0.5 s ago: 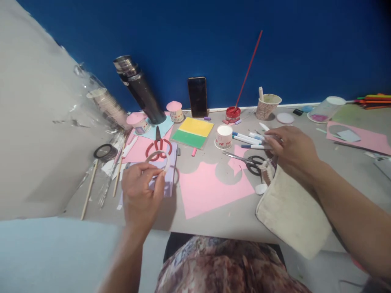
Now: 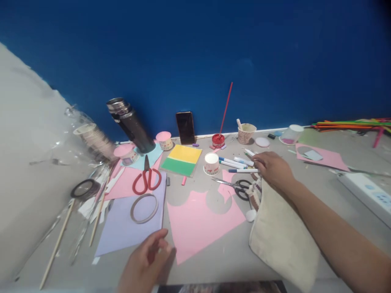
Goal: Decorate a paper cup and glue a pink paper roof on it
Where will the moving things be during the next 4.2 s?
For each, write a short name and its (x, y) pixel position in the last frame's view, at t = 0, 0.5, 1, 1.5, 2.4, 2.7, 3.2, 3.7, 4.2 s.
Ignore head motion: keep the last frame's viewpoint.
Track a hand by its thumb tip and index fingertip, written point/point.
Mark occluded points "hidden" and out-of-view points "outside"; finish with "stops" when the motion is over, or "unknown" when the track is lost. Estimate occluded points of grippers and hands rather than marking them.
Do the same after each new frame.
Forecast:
white marker with pink end: (254, 156) (255, 153) (252, 157) (234, 175) (225, 186) (228, 180) (227, 181) (223, 185) (224, 187)
pink marker cap: (184, 181) (184, 181) (189, 184) (194, 188) (202, 185) (204, 183) (204, 183) (205, 183) (210, 186)
right hand: (257, 161)/(251, 161) (263, 155)/(256, 153) (257, 158)/(254, 157) (239, 176)/(234, 176) (232, 185)/(227, 185) (236, 180)/(230, 180) (236, 180)/(230, 181) (234, 186)/(228, 185) (232, 187)/(226, 188)

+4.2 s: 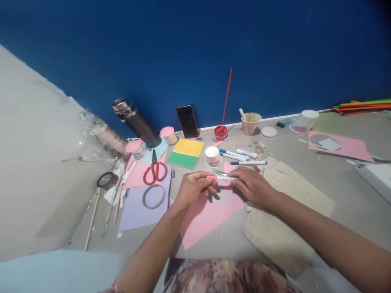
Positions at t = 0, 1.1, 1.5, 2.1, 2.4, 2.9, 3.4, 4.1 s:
pink paper sheet: (206, 214) (213, 210) (205, 210) (174, 203) (173, 177) (185, 157) (187, 167) (203, 205)
white marker with pink end: (225, 179) (254, 148) stops
pink marker cap: (211, 178) (241, 143) stops
black-handled scissors: (221, 173) (221, 173) (235, 179) (233, 182) (240, 164) (220, 186) (219, 190) (232, 179)
left hand: (216, 179)/(215, 179) (194, 219)/(193, 221) (188, 218)/(177, 235) (157, 218)/(159, 206) (154, 189)/(152, 184) (163, 172)/(162, 175) (166, 180)/(166, 184) (195, 195)/(186, 197)
right hand: (231, 180)/(226, 180) (235, 197)/(238, 201) (247, 181)/(251, 188) (241, 185)/(242, 185) (232, 179)/(230, 174) (221, 194)/(219, 196) (218, 206)/(222, 203) (221, 198)/(222, 184)

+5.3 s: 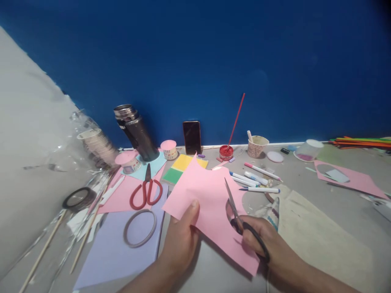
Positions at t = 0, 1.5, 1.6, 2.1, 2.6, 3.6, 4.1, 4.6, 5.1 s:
left hand: (202, 201)/(196, 189) (203, 201)/(201, 188) (204, 202)/(201, 188) (200, 202)/(198, 190) (205, 206)/(203, 198) (202, 209)/(199, 204) (196, 201)/(199, 197) (197, 201)/(199, 199) (197, 198)/(200, 192)
right hand: (230, 234)/(248, 242) (238, 233)/(247, 245) (238, 233)/(246, 245) (235, 237)/(245, 245) (236, 237)/(250, 246) (232, 237)/(247, 247) (232, 239)/(249, 249) (235, 240)/(250, 249) (239, 239)/(252, 251)

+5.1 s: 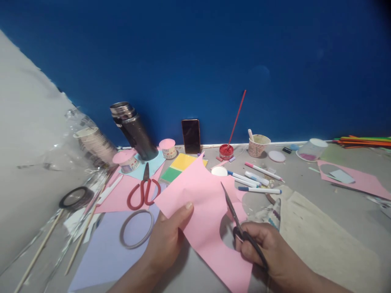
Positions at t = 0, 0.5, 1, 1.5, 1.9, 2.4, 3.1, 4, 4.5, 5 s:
left hand: (194, 200)/(197, 194) (194, 200)/(198, 204) (194, 202)/(193, 208) (193, 201)/(193, 189) (193, 202)/(193, 189) (194, 202)/(192, 186) stops
right hand: (237, 245)/(251, 256) (234, 249)/(250, 258) (235, 248)/(242, 258) (237, 245)/(242, 259) (240, 245)/(241, 258) (237, 245)/(241, 258) (236, 242)/(241, 262) (235, 245)/(245, 260) stops

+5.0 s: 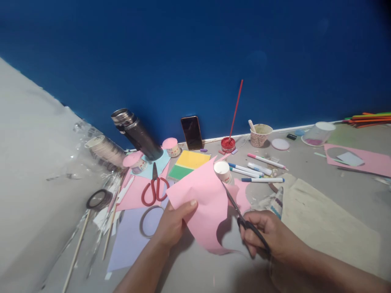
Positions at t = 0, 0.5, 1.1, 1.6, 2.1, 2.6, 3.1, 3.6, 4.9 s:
pink paper sheet: (203, 205) (201, 205) (201, 206) (201, 209) (200, 208) (199, 213) (200, 213) (200, 215) (197, 216)
black-handled scissors: (240, 216) (241, 219) (242, 222) (242, 223) (242, 224) (243, 226) stops
left hand: (199, 199)/(198, 182) (195, 199)/(196, 184) (195, 201)/(196, 184) (196, 204)/(195, 184) (194, 204)/(194, 186) (194, 208)/(197, 188) (195, 212)/(196, 195) (195, 213)/(196, 192) (192, 215)/(195, 198)
right hand: (235, 236)/(249, 243) (235, 236)/(251, 244) (238, 242)/(250, 247) (237, 244)/(249, 249) (239, 245)/(253, 250) (240, 252)/(251, 254) (240, 252)/(252, 255) (242, 256)/(252, 256) (242, 256)/(256, 257)

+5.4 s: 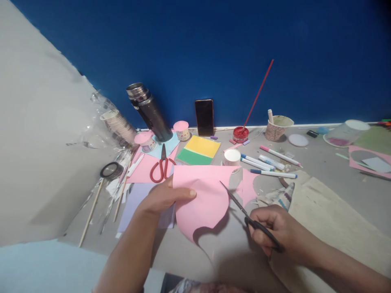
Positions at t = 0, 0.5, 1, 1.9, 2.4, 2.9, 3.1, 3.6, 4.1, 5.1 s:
pink paper sheet: (201, 197) (200, 196) (211, 181) (202, 181) stops
left hand: (196, 193)/(197, 179) (196, 187)/(198, 178) (221, 215)/(232, 213) (216, 189)/(217, 189) (217, 187)/(218, 188) (216, 186)/(218, 189) (216, 187)/(217, 188) (214, 187)/(215, 188) (213, 187)/(219, 187) (213, 189)/(221, 192)
right hand: (245, 239)/(258, 243) (242, 236)/(258, 241) (248, 223)/(255, 236) (247, 226)/(248, 238) (246, 224)/(249, 239) (246, 221)/(249, 239) (245, 222)/(250, 239) (243, 224)/(250, 240) (240, 225)/(248, 239) (246, 222)/(249, 239)

